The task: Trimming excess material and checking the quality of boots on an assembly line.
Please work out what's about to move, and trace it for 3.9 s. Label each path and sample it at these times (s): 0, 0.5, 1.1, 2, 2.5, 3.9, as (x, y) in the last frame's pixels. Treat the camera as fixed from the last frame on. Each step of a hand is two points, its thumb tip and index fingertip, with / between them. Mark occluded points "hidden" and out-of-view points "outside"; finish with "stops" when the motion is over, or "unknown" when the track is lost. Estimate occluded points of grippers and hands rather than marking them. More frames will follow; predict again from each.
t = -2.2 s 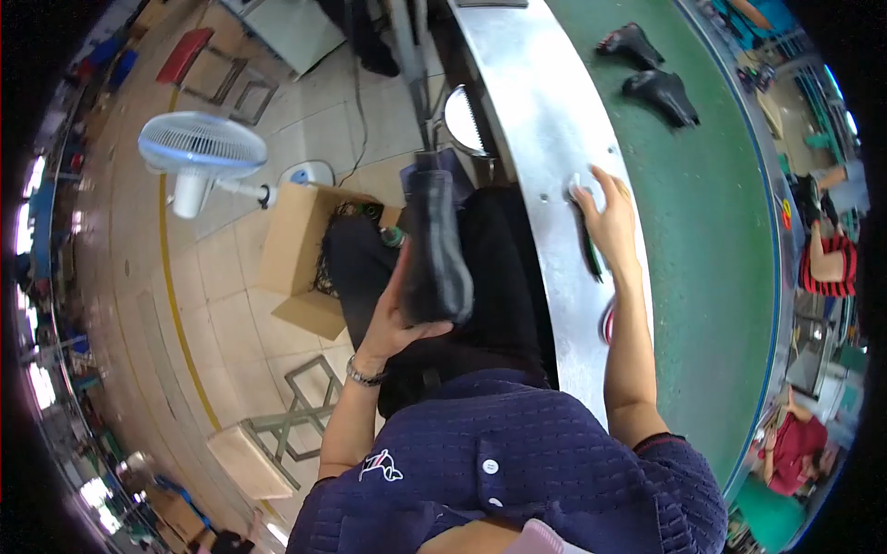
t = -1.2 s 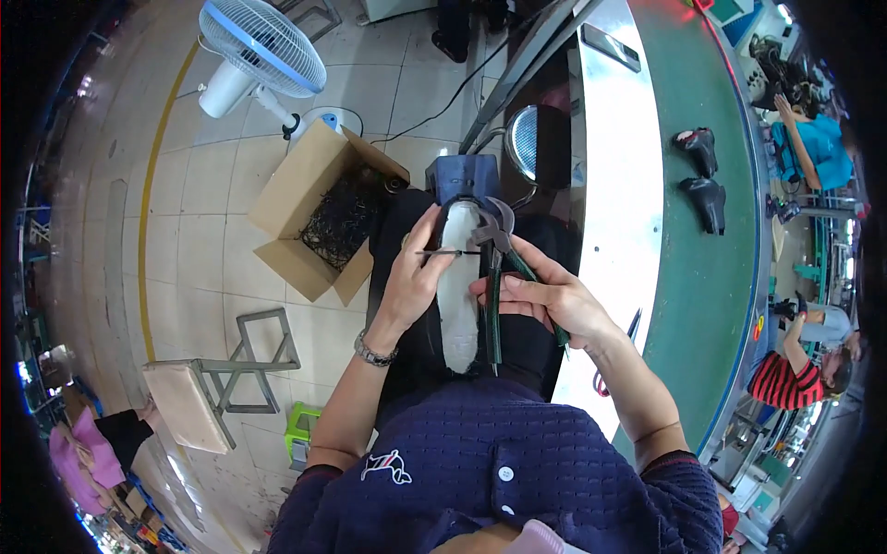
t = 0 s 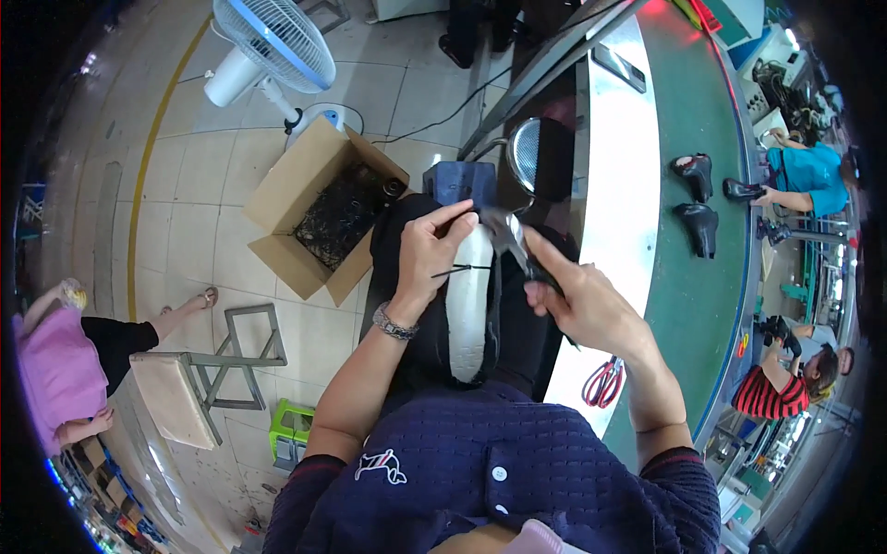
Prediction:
black ankle boot with white insole: (470, 298) (475, 292) (484, 281) (322, 252) (321, 255) (321, 238)
green-handled pliers: (527, 263) (520, 204) (567, 229) (567, 250) stops
red-handled scissors: (606, 374) (606, 374) (598, 373) (587, 372) (583, 382) (387, 322)
left hand: (472, 219)/(470, 205) (471, 222)/(473, 201) (478, 225)/(473, 190) (307, 218)/(310, 196) (302, 218)/(304, 206) (302, 215)/(299, 214)
right hand: (537, 288)/(524, 228) (520, 249)/(530, 188) (548, 251)/(562, 206) (557, 394)/(582, 394) (562, 410)/(576, 402) (371, 331)/(369, 374)

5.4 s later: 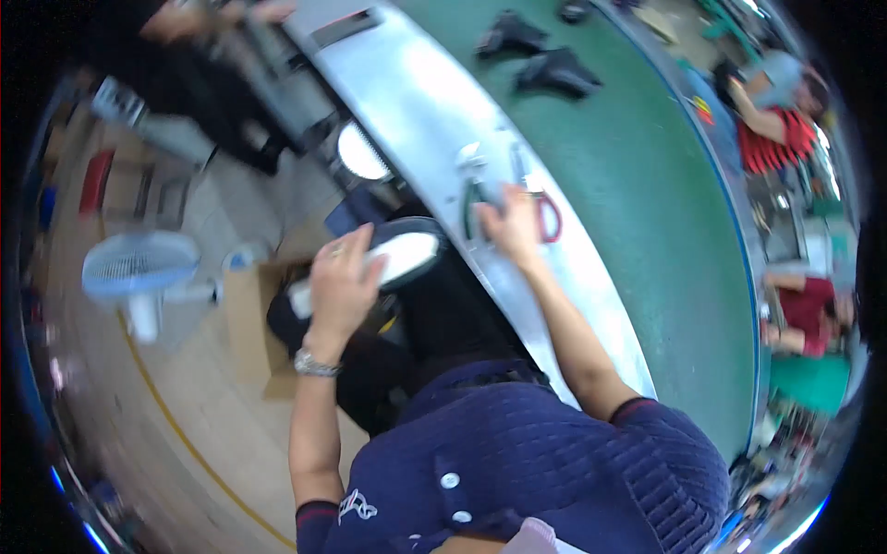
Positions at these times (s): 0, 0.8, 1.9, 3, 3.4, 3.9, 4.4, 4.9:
black ankle boot with white insole: (388, 259) (346, 231) (391, 255) (385, 250) (382, 256) (384, 247) (377, 254) (374, 277)
green-handled pliers: (474, 191) (414, 230) (425, 226) (405, 234) (404, 239) (384, 262) (368, 268) (384, 224)
left hand: (377, 260)/(365, 229) (336, 220)/(319, 198) (412, 269)/(388, 238) (404, 259)/(387, 240) (368, 281)/(348, 252) (375, 285)/(357, 259) (377, 296)/(310, 268) (376, 307)/(309, 268)
right hand: (482, 209)/(501, 192) (410, 246)/(387, 215) (433, 233)/(410, 190) (422, 243)/(391, 206) (420, 247)/(383, 210) (406, 262)/(368, 222) (389, 276)/(353, 237) (404, 238)/(370, 205)

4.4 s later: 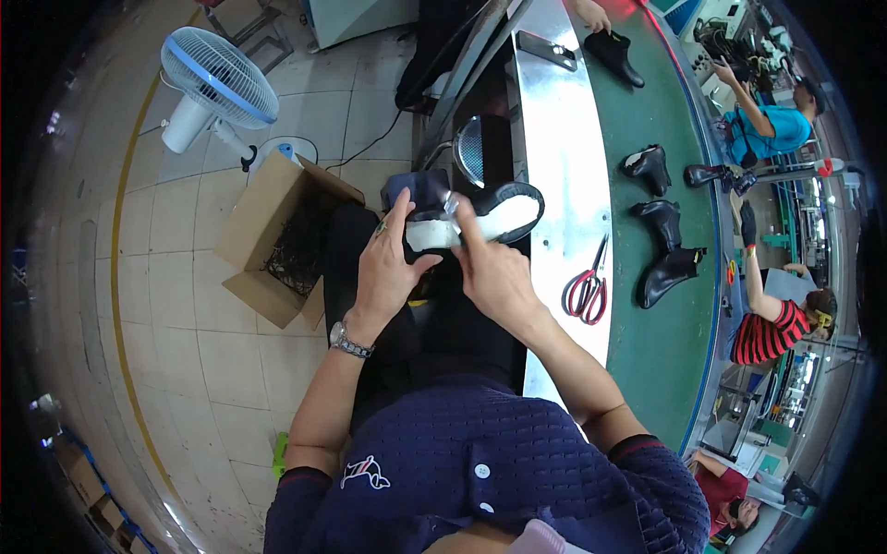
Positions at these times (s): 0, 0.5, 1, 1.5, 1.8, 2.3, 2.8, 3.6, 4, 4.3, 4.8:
black ankle boot with white insole: (468, 224) (450, 242) (375, 274) (392, 277) (395, 276) (387, 279) (386, 276) (393, 265) (389, 261) (391, 260) (401, 265)
green-handled pliers: (462, 229) (502, 205) (456, 292) (415, 292) (427, 299) (410, 220) (407, 243) (380, 285) (371, 324) (365, 293) (504, 234)
left hand: (435, 260)/(404, 190) (427, 268)/(404, 189) (367, 279)/(354, 271) (386, 301)/(378, 284) (385, 256)/(400, 241) (398, 252)/(394, 229) (397, 265)/(394, 233) (397, 302)/(380, 259) (386, 326)/(377, 261) (399, 335)/(384, 270) (404, 262)/(401, 241)
right hand: (465, 249)/(466, 195) (501, 228)/(498, 182) (469, 320)/(452, 268) (442, 314)/(402, 270) (451, 321)/(416, 277) (427, 236)/(390, 194) (428, 265)/(390, 221) (416, 293)/(370, 252) (416, 324)/(349, 302) (413, 309)/(354, 261) (497, 255)/(514, 208)

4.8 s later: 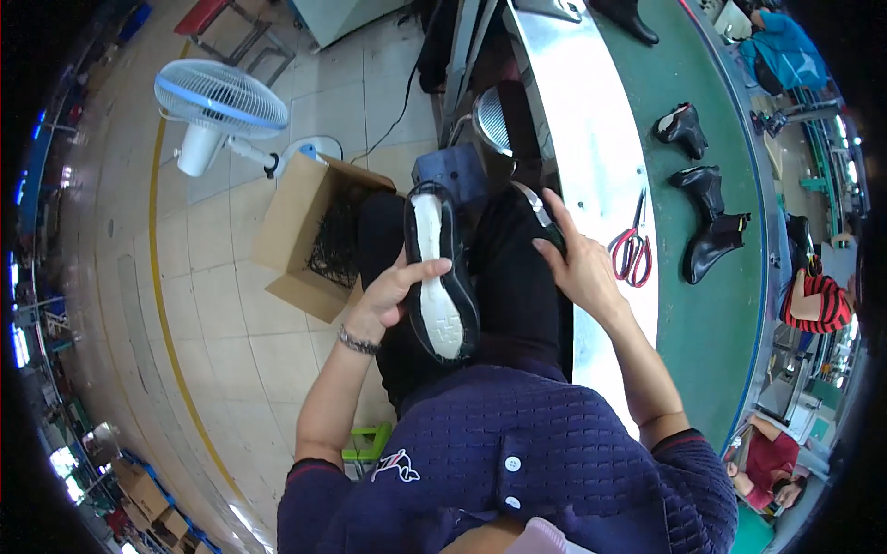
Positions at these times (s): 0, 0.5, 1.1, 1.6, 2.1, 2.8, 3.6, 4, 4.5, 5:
black ankle boot with white insole: (439, 273) (521, 228) (688, 266) (714, 325) (725, 328) stops
green-handled pliers: (546, 222) (611, 203) stops
left hand: (443, 263)/(439, 235) (488, 319)/(431, 188) (577, 335)/(583, 205) (442, 295)/(452, 252) (415, 270)/(428, 235) (426, 268)/(442, 237) (447, 256)/(457, 226) (451, 248)/(462, 216) stops
right hand: (541, 244)/(553, 191) (569, 230)/(577, 195) (595, 309)/(608, 279) (677, 316)/(681, 331) (600, 222)/(625, 206) (550, 212)/(564, 187) (557, 199)/(561, 190) (560, 196)/(563, 191) (565, 196)/(566, 196) unknown

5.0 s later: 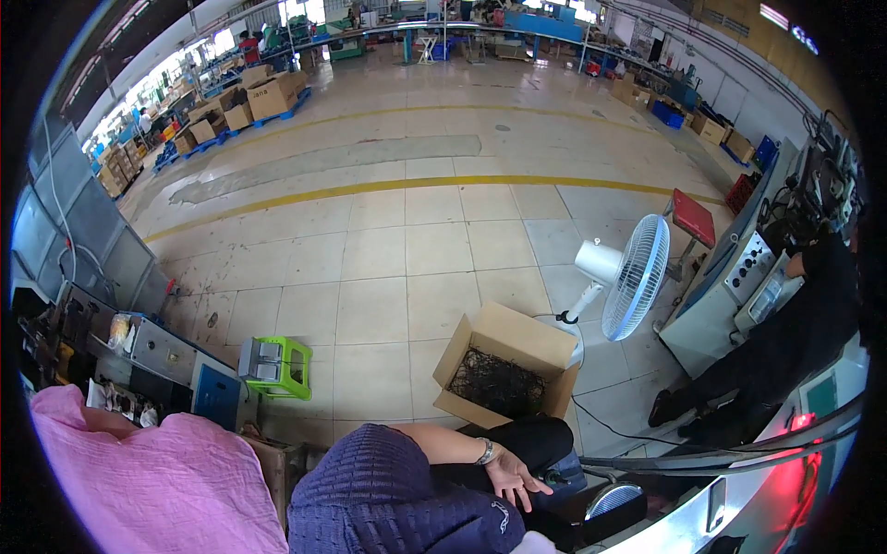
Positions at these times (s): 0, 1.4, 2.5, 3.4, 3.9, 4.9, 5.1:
black ankle boot with white insole: outside outside outside outside outside (529, 497) (533, 497)
green-handled pliers: outside outside outside outside outside outside (561, 540)
left hand: (537, 489)/(552, 493) (527, 491)/(538, 497) outside outside outside (548, 493)/(546, 485) (554, 492)/(555, 480)

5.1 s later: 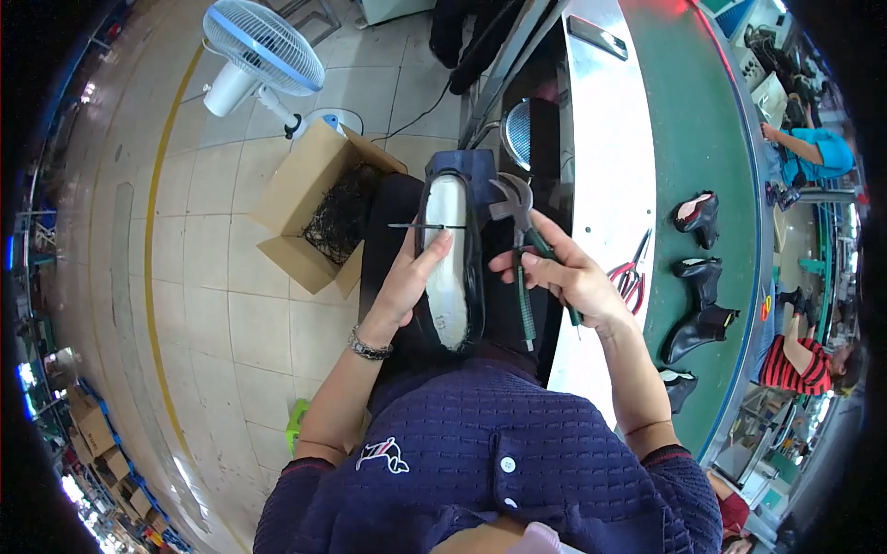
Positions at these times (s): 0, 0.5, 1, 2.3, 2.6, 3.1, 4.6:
green-handled pliers: (525, 247) (486, 228) (489, 228) (473, 165) (549, 172) (610, 213) (610, 213)
red-handled scissors: (629, 278) (629, 278) (629, 278) (629, 278) (629, 278) (629, 278) (513, 302)
left hand: (449, 234)/(442, 216) (447, 192)/(437, 173) (445, 194)/(442, 176) (438, 188)/(441, 169) (449, 165)/(450, 158) (449, 188)/(443, 163) (435, 225)/(434, 222)
right hand: (529, 257)/(523, 211) (489, 227)/(480, 203) (490, 242)/(488, 195) (479, 208)/(465, 145) (545, 195)/(558, 153) (627, 249)/(637, 242) (534, 293)/(494, 344)

